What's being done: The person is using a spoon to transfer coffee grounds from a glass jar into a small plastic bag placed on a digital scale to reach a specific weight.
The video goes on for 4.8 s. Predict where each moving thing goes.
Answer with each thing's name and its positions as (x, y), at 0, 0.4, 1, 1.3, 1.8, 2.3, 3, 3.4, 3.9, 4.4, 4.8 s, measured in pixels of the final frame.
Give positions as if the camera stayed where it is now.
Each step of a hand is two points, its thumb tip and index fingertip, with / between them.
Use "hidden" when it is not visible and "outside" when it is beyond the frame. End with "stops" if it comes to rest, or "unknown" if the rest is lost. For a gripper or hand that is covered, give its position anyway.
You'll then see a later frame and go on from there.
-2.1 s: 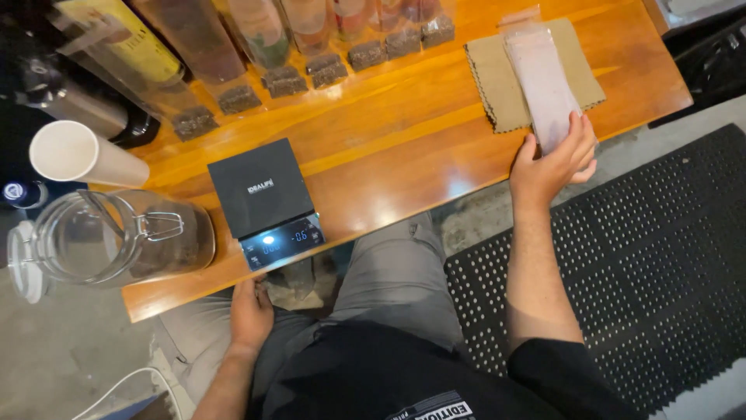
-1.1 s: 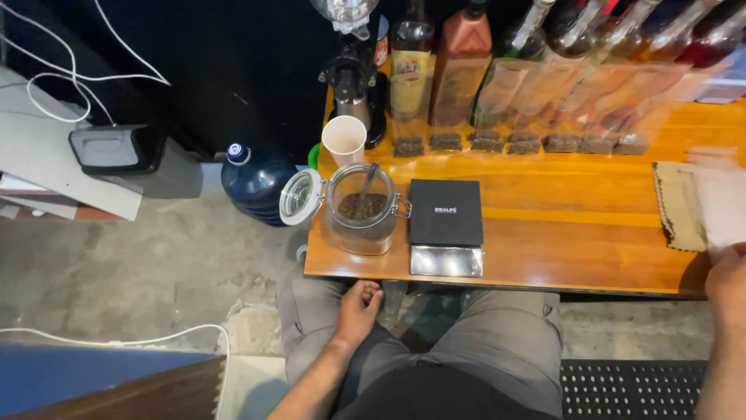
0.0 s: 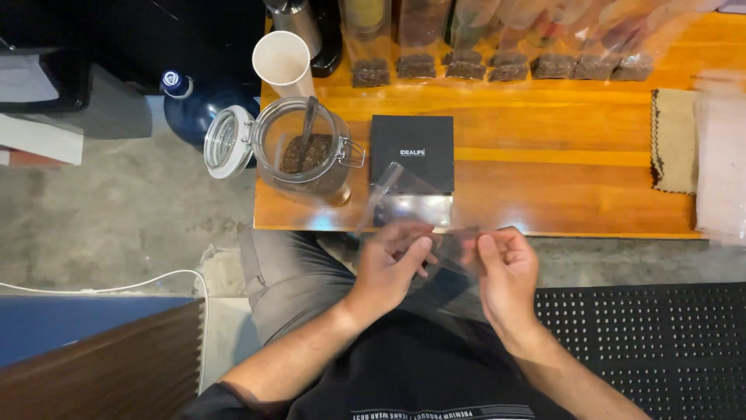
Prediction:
clear plastic bag: (417, 224) (430, 235) (408, 253) (396, 247) (400, 265) (374, 264) (358, 271) (385, 274) (374, 271) (369, 270) (374, 264)
clear plastic bag: (429, 231) (454, 260) outside (723, 148) hidden hidden hidden hidden hidden hidden hidden
left hand: (427, 243)/(430, 228) (434, 245)/(447, 240) (408, 249)/(414, 256) (397, 253)/(402, 255) (404, 248)/(393, 262) (366, 240)/(366, 240) (352, 260)/(350, 262) (362, 273)/(355, 275) (362, 271)/(350, 277) (365, 278)/(359, 269) (362, 265)/(357, 267)
right hand: (485, 234)/(485, 236) (474, 246)/(463, 246) outside outside (417, 275)/(413, 262) (400, 279)/(399, 275) (408, 271)/(417, 250) (401, 286)/(412, 258) (392, 273)/(387, 269) (388, 271)/(386, 268) (387, 272)/(395, 263)

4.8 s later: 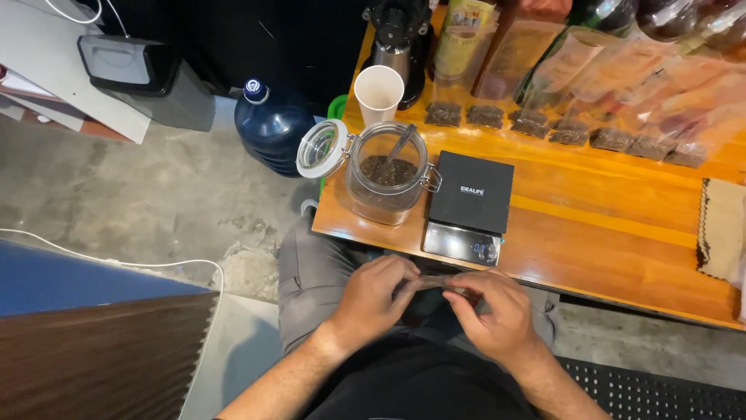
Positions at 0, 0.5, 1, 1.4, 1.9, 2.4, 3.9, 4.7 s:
clear plastic bag: (431, 282) (425, 284) (418, 292) (414, 295) (410, 275) (398, 267) (393, 288) (413, 296)
left hand: (417, 282)/(413, 283) (419, 285)/(408, 284) (405, 303)/(415, 266) (395, 303)/(409, 270) (360, 272)/(368, 264) (347, 263)/(348, 253) (322, 267)/(339, 238) (399, 303)/(408, 286)
right hand: (445, 291)/(454, 285) (435, 298)/(428, 285) (449, 312)/(430, 295) (453, 306)/(422, 296) (472, 292)/(451, 276) (464, 285)/(447, 266) (472, 298)/(424, 292) (447, 313)/(406, 307)

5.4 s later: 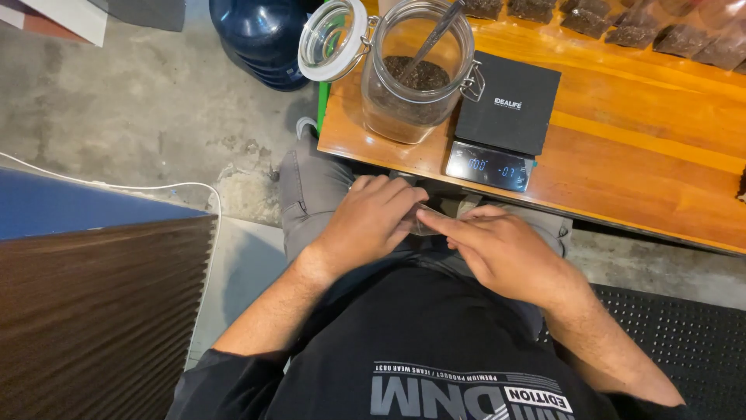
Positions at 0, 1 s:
clear plastic bag: (427, 219) (411, 211)
right hand: (455, 239)/(425, 219) (438, 239)/(416, 194)

